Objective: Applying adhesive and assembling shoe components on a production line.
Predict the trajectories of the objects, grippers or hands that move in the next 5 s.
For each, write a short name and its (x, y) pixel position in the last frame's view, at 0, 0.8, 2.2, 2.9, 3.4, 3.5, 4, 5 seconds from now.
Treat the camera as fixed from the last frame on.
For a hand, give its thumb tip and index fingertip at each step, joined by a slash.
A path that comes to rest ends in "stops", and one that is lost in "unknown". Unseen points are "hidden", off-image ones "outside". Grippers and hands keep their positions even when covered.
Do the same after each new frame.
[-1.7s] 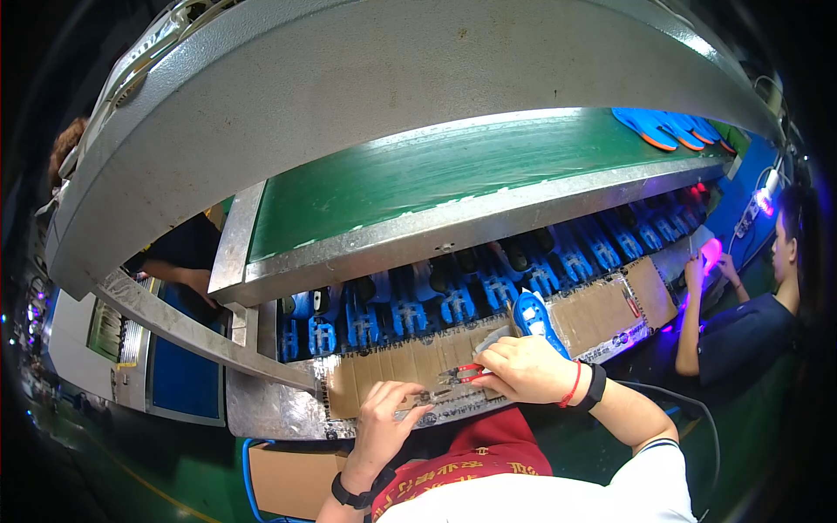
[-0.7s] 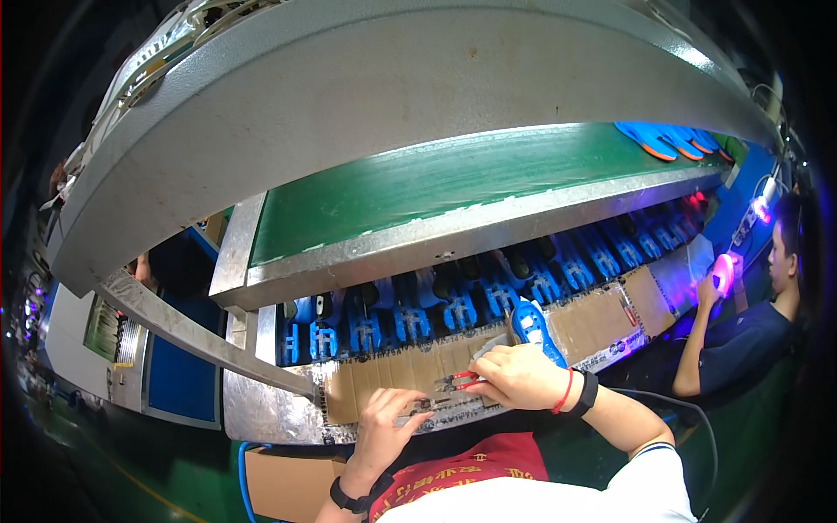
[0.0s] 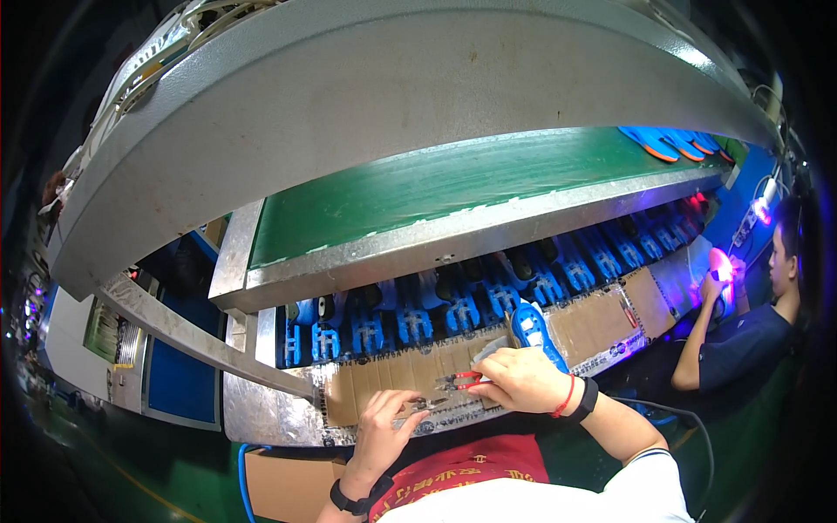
red-handled pliers: (458, 382) (452, 381) (436, 371) (435, 370) (435, 374) (433, 374) (427, 375) (423, 374)
metal clip with white applicator pad: (422, 404) (417, 406) (401, 382) (402, 380) (401, 384) (401, 384) (402, 383) (393, 383)
left hand: (426, 415)/(416, 397) (420, 416)/(408, 400) (398, 395)/(393, 371) (402, 394)/(395, 370) (400, 396)/(394, 373) (399, 396)/(394, 374) (400, 396)/(395, 373) (390, 396)/(386, 373)
right hand: (472, 392)/(481, 374) (468, 393)/(475, 376) (459, 380)/(466, 361) (456, 381)/(461, 361) (456, 382)/(458, 363) (455, 382)/(457, 364) (444, 383)/(448, 367) (442, 381)/(453, 370)

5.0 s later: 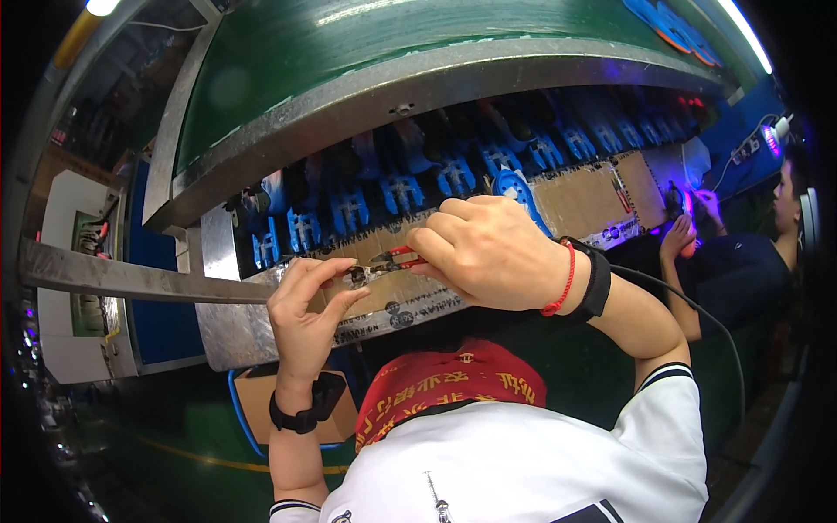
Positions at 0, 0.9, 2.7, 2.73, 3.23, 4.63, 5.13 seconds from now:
red-handled pliers: (395, 259) (388, 259) (382, 266) (382, 265) (384, 259) (379, 260) (378, 250)
metal clip with white applicator pad: (360, 275) (354, 276) (354, 279) (355, 279) (351, 266) (341, 266) (333, 264)
left hand: (360, 292)/(349, 263) (355, 292)/(345, 264) (355, 297)/(340, 271) (355, 297)/(341, 271) (348, 288)/(332, 266) (348, 288)/(327, 278) (341, 285)/(320, 274)
right hand: (421, 267)/(434, 250) (420, 265)/(424, 247) (423, 272)/(427, 259) (423, 271)/(427, 258) (428, 268)/(431, 255) (391, 276)/(423, 262) (389, 263)/(423, 258)

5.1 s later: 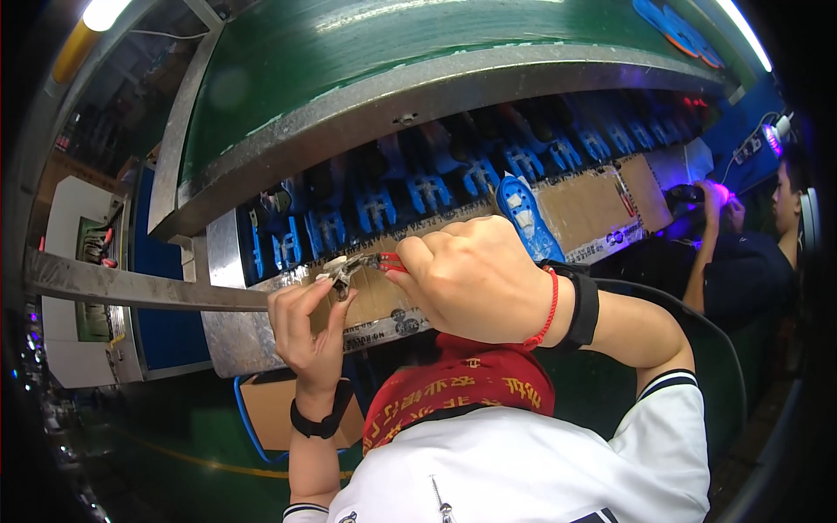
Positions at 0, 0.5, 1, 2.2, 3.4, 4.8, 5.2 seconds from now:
red-handled pliers: (385, 261) (383, 264) (383, 271) (384, 267) (387, 266) (400, 251) (397, 271)
left hand: (347, 295)/(327, 285) (354, 293)/(337, 282) (360, 298)/(345, 288) (349, 293)/(338, 284) (352, 293)/(338, 282) (345, 307)/(346, 297) (351, 310)/(354, 303)
right hand: (395, 274)/(428, 269) (388, 276)/(420, 269) (386, 279)/(418, 272) (389, 278)/(426, 276) (395, 279)/(425, 275) (414, 265)/(422, 242) (414, 289)/(424, 267)

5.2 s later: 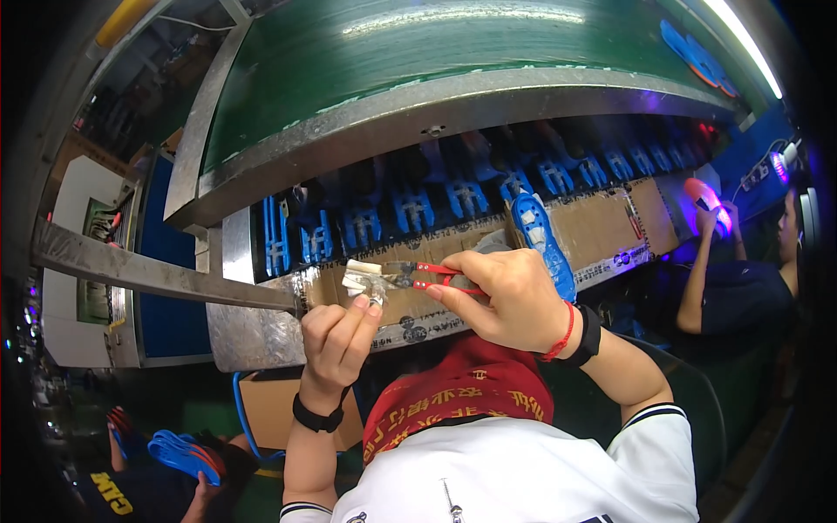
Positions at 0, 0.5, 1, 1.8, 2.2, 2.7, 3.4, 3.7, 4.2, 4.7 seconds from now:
red-handled pliers: (421, 276) (425, 245) (435, 260) (422, 270) (425, 276) (430, 278) (430, 287) (423, 293) (430, 286) (418, 285)
metal clip with white applicator pad: (366, 281) (370, 272) (381, 275) (391, 281) (393, 286) (388, 284) (390, 286) (397, 283) (400, 282) (399, 274)
left hand: (369, 313)/(375, 305) (374, 295)/(363, 283) (380, 285)/(371, 263) (386, 294)/(380, 268) (390, 298)/(386, 273) (384, 298)/(377, 274) (386, 305)/(381, 278) (393, 308)/(390, 281) (396, 304)/(395, 279) (394, 298)/(394, 274)
right hand: (437, 294)/(447, 274) (440, 275)/(450, 246) (440, 277)/(449, 258) (438, 280)/(451, 266) (444, 285)/(452, 269) (447, 291)/(452, 269) (445, 300)/(458, 286) (436, 303)/(457, 295) (444, 294)/(472, 287) (430, 298)/(456, 290)

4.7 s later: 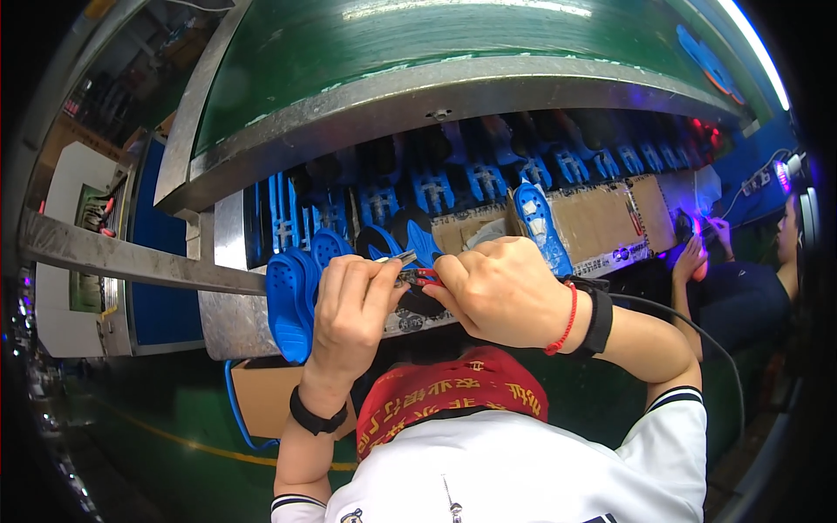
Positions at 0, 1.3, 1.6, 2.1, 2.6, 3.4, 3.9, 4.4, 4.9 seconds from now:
red-handled pliers: (422, 277) (448, 277) (442, 280) (415, 286) (411, 278) (565, 231) (573, 237) (571, 227) (571, 227)
metal clip with white applicator pad: (402, 264) (389, 266) (369, 278) (381, 291) (373, 287) (360, 314) (400, 317) (397, 322) (424, 323)
left hand: (395, 289)/(397, 265) (379, 291)/(379, 268) (364, 299)/(349, 276) (378, 307)/(365, 282) (375, 303)/(361, 275) (364, 316)/(356, 301) (389, 311)/(388, 300) (387, 323)/(387, 309) (430, 326)/(424, 312)
right hand: (435, 291)/(462, 283) (461, 292)/(491, 285) (458, 295)/(475, 278) (424, 296)/(457, 291) (432, 291)/(456, 281) (563, 239)/(562, 234) (572, 238)/(570, 233) (580, 231)/(584, 225) (472, 320)/(464, 315)

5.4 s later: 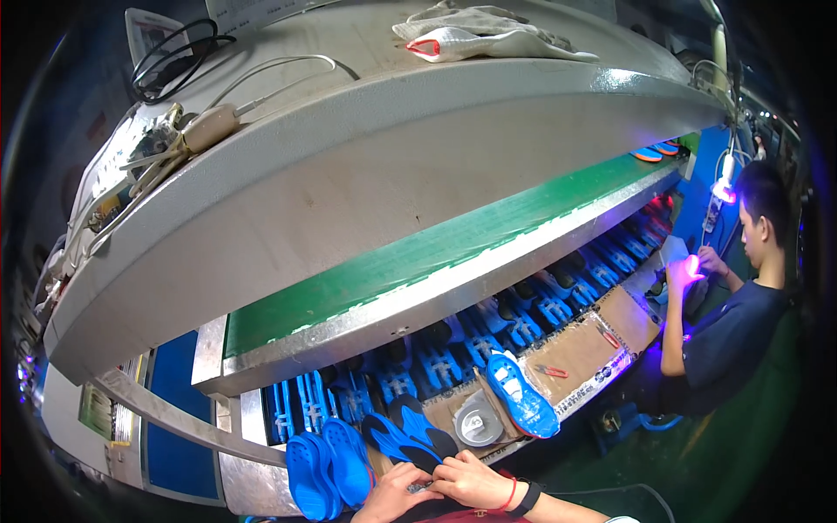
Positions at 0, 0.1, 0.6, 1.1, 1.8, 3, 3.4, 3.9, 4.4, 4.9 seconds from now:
metal clip with white applicator pad: (421, 485) (419, 484) (413, 480) (456, 462) (469, 442) (467, 419) (467, 418) (469, 420) (464, 419) (414, 455)
blue shoe sole with black tread: (421, 429) (421, 429) (421, 429) (421, 429) (420, 430) (390, 446) (392, 446) (392, 443) (362, 419) (360, 405)
blue shoe sole with black tread: (396, 443) (396, 443) (396, 443) (396, 443) (390, 441) (366, 436) (365, 432) (365, 432) hidden hidden
left hand: (437, 491)/(426, 479) (436, 493)/(426, 480) (429, 485)/(419, 468) (380, 481)/(382, 494) (425, 470)/(423, 435) (379, 487)/(389, 469) (389, 469)/(380, 452) (382, 461)/(381, 446) (391, 467)/(378, 441) (387, 456)/(364, 432)
right hand: (441, 492)/(433, 489) (439, 492)/(431, 490) (436, 486)/(428, 482) (465, 465)/(467, 464) (476, 447)/(480, 443) (479, 427)/(479, 422) (479, 423)/(479, 420) (482, 427)/(480, 423) (474, 430)/(477, 425) (427, 466)/(429, 459)

